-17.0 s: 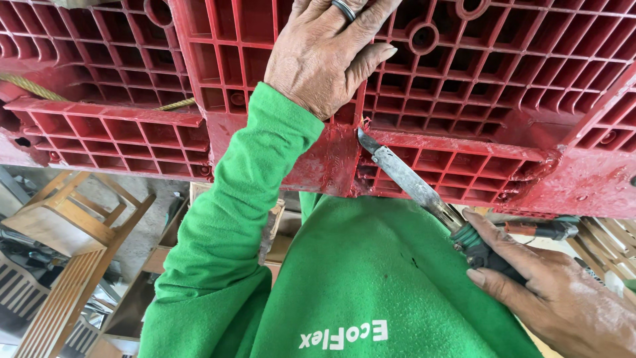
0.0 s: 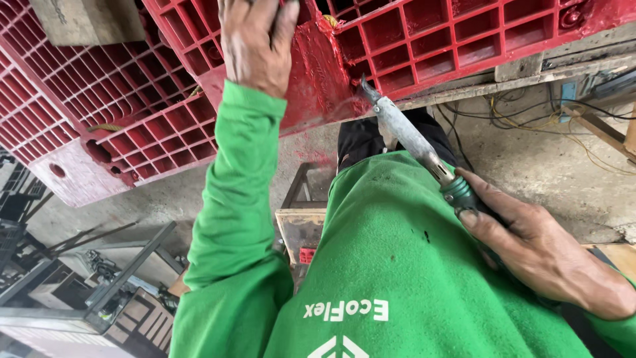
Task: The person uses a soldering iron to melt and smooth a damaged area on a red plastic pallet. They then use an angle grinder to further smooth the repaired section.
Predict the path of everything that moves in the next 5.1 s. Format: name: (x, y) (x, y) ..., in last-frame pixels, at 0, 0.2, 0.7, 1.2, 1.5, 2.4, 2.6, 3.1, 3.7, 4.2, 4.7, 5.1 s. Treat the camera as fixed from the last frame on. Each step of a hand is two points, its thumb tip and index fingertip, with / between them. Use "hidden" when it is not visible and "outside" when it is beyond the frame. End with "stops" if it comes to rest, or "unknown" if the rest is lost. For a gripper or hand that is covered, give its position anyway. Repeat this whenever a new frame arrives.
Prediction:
soldering iron with green handle: (439, 171) (425, 173) (392, 177) (393, 177) (393, 176) (426, 162) (440, 149) (439, 142) (461, 139) (438, 152) (422, 154) (409, 153)
right hand: (464, 219)/(464, 179) (438, 231)/(447, 163) (392, 236)/(409, 187) (388, 235)/(404, 190) (391, 234)/(403, 187) (435, 234)/(449, 176) (462, 217)/(483, 159) (502, 203)/(471, 150) (518, 196)/(489, 146) (495, 215)/(463, 162) (453, 222)/(445, 164) (438, 225)/(427, 164)

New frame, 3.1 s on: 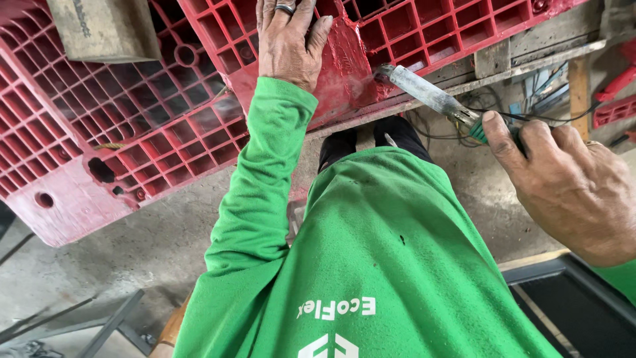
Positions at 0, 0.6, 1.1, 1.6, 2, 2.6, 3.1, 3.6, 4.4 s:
soldering iron with green handle: (463, 116) (482, 111) (462, 126) (446, 133) (442, 124) (440, 116) (440, 115) (466, 122) (451, 121)
right hand: (526, 160)/(493, 117) (538, 152)/(509, 110) (521, 173)/(488, 129) (481, 191)/(470, 136) (475, 186)/(461, 129) (482, 178)/(469, 128) (478, 181)/(466, 132) (495, 192)/(484, 137) (519, 173)/(477, 139)

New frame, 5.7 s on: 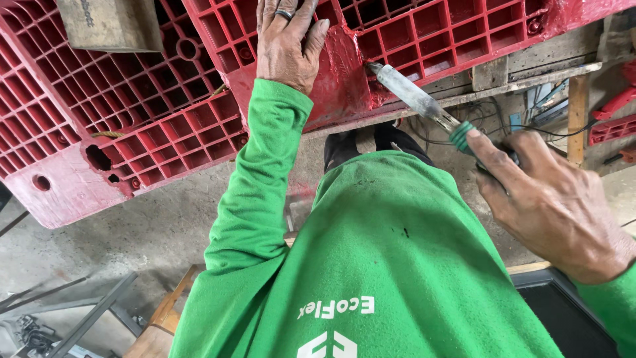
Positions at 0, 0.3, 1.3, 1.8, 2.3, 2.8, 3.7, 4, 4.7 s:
soldering iron with green handle: (446, 121) (465, 104) (459, 42) (456, 13) (456, 23) (448, 36) (455, 67) (449, 91) (439, 141)
left hand: (327, 19)/outside (327, 17)/outside (325, 18)/outside (323, 21)/outside (324, 21)/outside (322, 23)/outside (318, 17)/(310, 6) (325, 17)/outside (326, 19)/outside
right hand: (481, 185)/(474, 130) (505, 169)/(498, 115) unknown

